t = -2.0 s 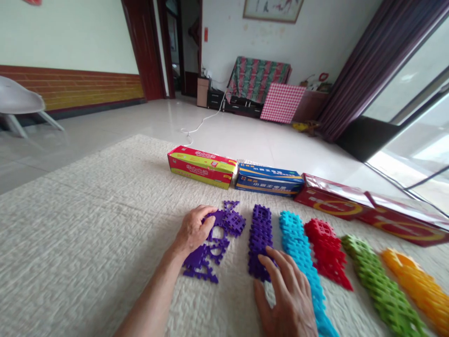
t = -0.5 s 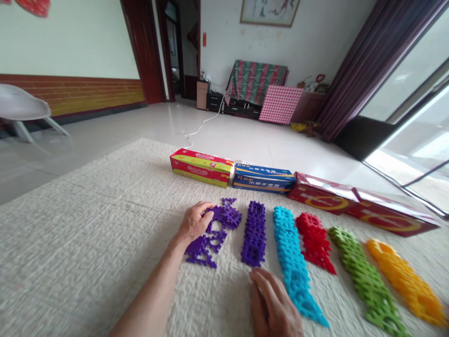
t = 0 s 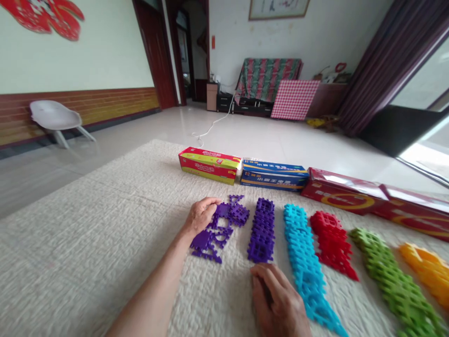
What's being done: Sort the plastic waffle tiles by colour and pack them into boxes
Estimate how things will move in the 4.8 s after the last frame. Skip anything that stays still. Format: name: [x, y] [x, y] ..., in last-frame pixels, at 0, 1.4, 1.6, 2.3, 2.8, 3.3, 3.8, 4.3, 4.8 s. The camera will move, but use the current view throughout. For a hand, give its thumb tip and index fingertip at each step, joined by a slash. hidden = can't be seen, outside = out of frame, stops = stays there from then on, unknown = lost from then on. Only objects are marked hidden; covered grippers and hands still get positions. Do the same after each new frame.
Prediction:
purple solid square tile: [224, 210] [224, 210] [224, 210] [224, 210] [224, 210] [225, 211] [223, 215] [233, 240] [232, 240]
purple square waffle tile: [239, 214] [239, 214] [241, 214] [252, 238] [264, 260] [262, 264] stops
left hand: [216, 206]/[222, 203] [224, 211]/[231, 208] [234, 215]/[249, 206] [244, 242]/[262, 223] [265, 276]/[279, 247] [220, 218]/[229, 204] [222, 212]/[231, 208] [234, 236]/[248, 226] [229, 249]/[235, 235]
right hand: [258, 278]/[249, 275] [257, 275]/[248, 273] [258, 275]/[248, 273] [290, 282]/[291, 264] [284, 274]/[283, 256] [279, 273]/[273, 257] [276, 273]/[270, 260] stops

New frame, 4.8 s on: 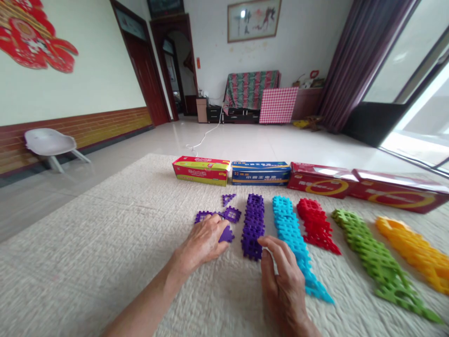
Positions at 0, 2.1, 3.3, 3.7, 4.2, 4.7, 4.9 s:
purple solid square tile: [226, 234] [253, 255] hidden hidden hidden hidden hidden
purple square cutout tile: [232, 214] [225, 258] [254, 266] [250, 268] [250, 268] hidden hidden
left hand: [224, 242]/[229, 229] [224, 253]/[237, 250] [248, 274]/[262, 254] [196, 215]/[203, 211] [196, 221]/[205, 213] [192, 218]/[201, 210] [190, 218]/[200, 210]
right hand: [266, 252]/[259, 243] [272, 251]/[266, 238] [275, 251]/[268, 238] [264, 258]/[256, 248] [257, 259]/[251, 249] [211, 217]/[211, 214] [210, 216]/[213, 217]

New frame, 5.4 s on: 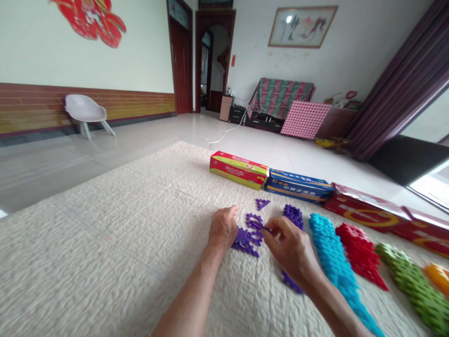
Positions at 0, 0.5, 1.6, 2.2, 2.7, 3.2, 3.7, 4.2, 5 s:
purple solid square tile: [241, 239] [241, 239] [241, 239] [239, 236] [245, 236] [299, 288] [300, 294] stops
purple window grid tile: [265, 228] [259, 280] [299, 286] hidden hidden hidden hidden hidden hidden
left hand: [229, 216]/[238, 209] [230, 216]/[238, 209] [229, 216]/[237, 210] [219, 208]/[224, 201] stops
right hand: [264, 232]/[266, 234] [268, 296]/[262, 287] [307, 301]/[304, 282] [251, 249]/[246, 234] [248, 248]/[246, 232] [304, 304]/[306, 283] [305, 309]/[304, 286] [306, 287]/[303, 267] [265, 210]/[258, 205]

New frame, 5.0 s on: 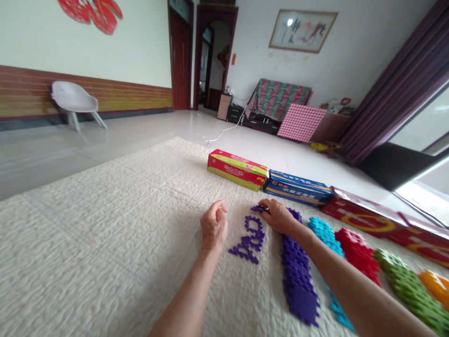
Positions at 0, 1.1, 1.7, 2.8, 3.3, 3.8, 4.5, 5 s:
purple triangular waffle tile: [259, 209] [241, 219] stops
purple triangular waffle tile: [244, 252] [244, 252] [244, 252] [244, 252] [244, 252] [244, 252] [275, 282] outside
purple triangular waffle tile: [256, 241] [256, 241] [256, 241] [262, 240] [307, 318] [302, 321] hidden hidden
purple square frame tile: [253, 225] [305, 308] [307, 318] [305, 320] hidden hidden hidden hidden
right hand: [264, 212]/[257, 206] [301, 311]/[305, 283] [305, 329]/[308, 298] [266, 248]/[256, 233] [303, 322]/[299, 296] [290, 305]/[283, 283] [287, 296]/[281, 273] outside/[313, 326]

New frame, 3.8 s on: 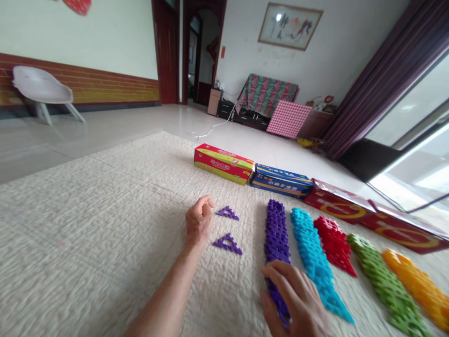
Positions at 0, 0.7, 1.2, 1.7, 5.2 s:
purple triangular waffle tile: [227, 244] [256, 270] [287, 321] outside [287, 321]
right hand: [269, 291]/[263, 271] [266, 283]/[261, 261] [290, 329]/[289, 308] outside/[281, 323] [307, 333]/[301, 308]

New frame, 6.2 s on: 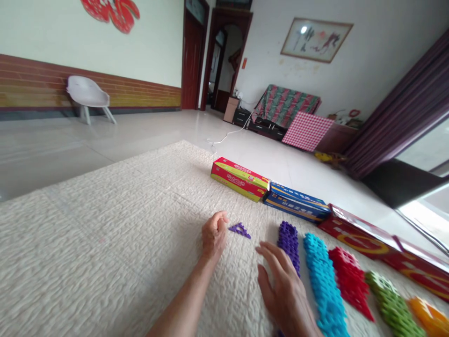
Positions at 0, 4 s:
left hand: [219, 221]/[226, 215] [235, 184]/[239, 177]

